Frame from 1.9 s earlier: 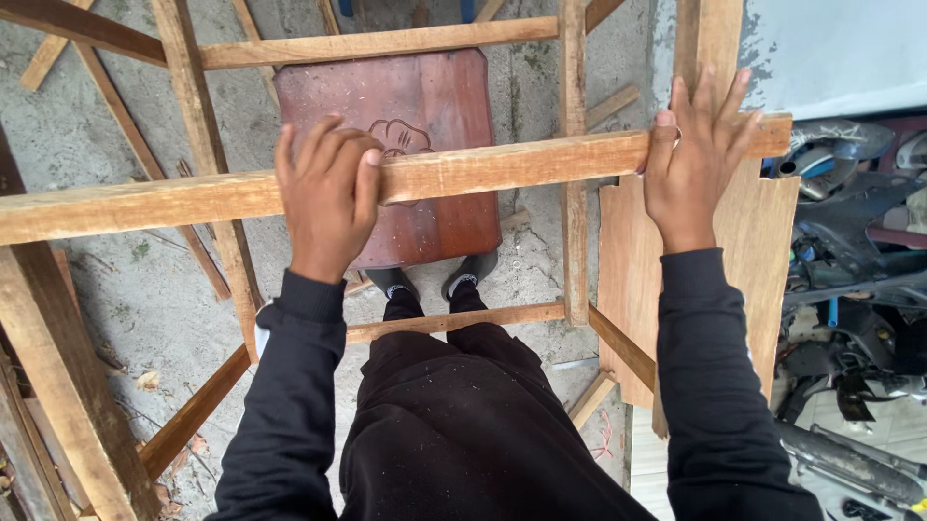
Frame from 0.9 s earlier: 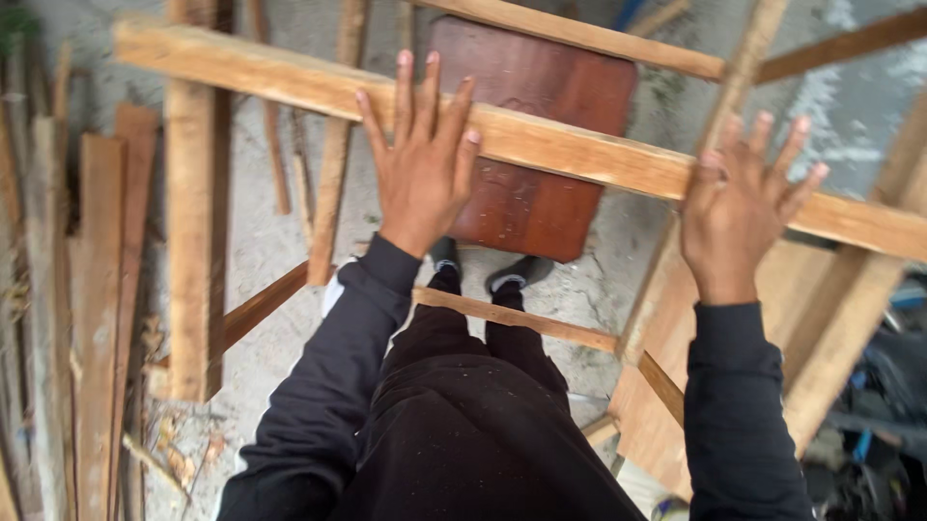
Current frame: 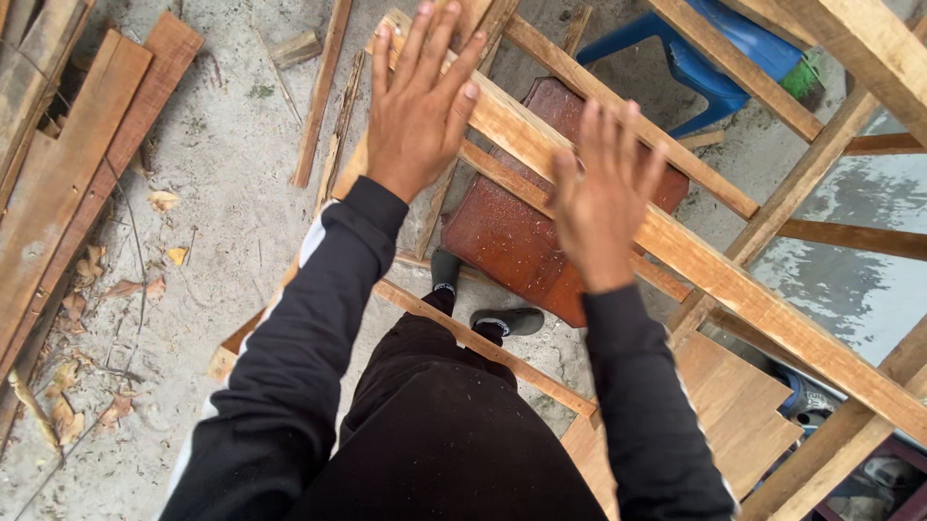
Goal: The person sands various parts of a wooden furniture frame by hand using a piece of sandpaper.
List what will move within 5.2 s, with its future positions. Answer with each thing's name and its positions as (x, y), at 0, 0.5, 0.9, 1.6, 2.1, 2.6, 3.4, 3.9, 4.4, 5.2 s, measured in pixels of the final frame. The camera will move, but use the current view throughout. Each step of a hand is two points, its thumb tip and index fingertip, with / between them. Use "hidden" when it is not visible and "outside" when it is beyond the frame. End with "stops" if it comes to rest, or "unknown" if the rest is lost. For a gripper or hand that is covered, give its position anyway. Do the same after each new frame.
small piece of sandpaper: hidden (521, 118) (587, 178) (581, 184) (576, 189) hidden hidden hidden hidden (888, 401)
left hand: (475, 80)/(483, 28) (473, 75)/(480, 28) (429, 73)/(445, 30) (376, 75)/(379, 23) (570, 128)/(575, 95) (608, 166)/(607, 132) (725, 256)/(724, 211) (752, 268)/(753, 230) (776, 286)/(773, 252) (821, 311)/(805, 290)
right hand: (573, 153)/(609, 107) (506, 107)/(537, 63) (547, 189)/(607, 124) (512, 141)/(540, 82) (576, 168)/(603, 124) (681, 232)/(699, 198) (750, 277)/(761, 248) (819, 320)/(820, 296) (894, 363)/(917, 338) (918, 375)/(923, 349)

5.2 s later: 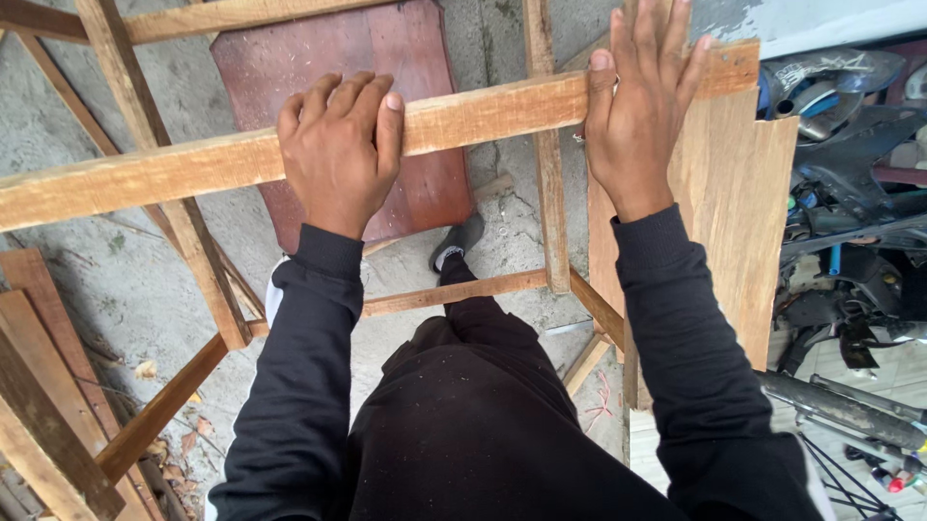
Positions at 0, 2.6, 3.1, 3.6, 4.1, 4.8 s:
small piece of sandpaper: (608, 101) (672, 120) (680, 71) (690, 18) hidden hidden
right hand: (589, 50)/(603, 2) (657, 82)/(647, 10) (697, 96)/(661, 36) (655, 18)/outside outside outside

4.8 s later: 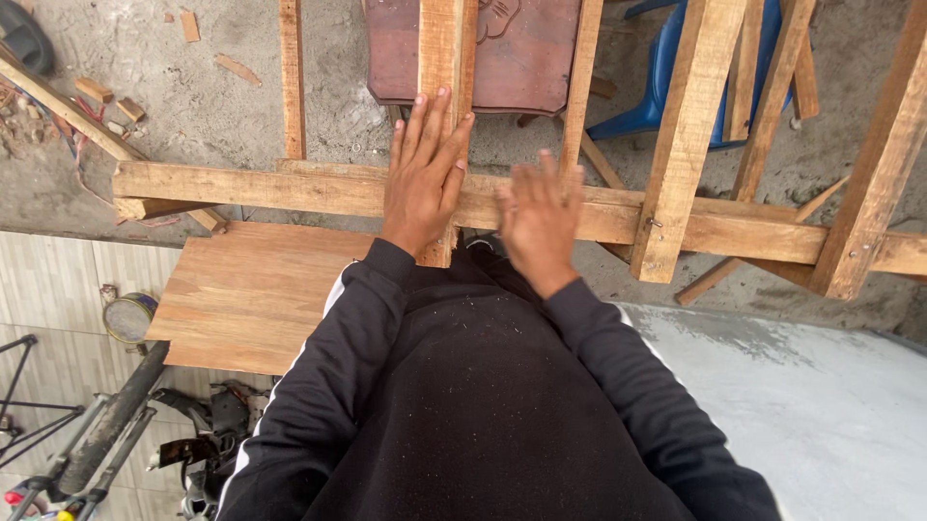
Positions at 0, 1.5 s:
left hand: (459, 159)/(470, 113) (525, 190)/(524, 180)
right hand: (507, 188)/(523, 170) (528, 199)/(544, 181)

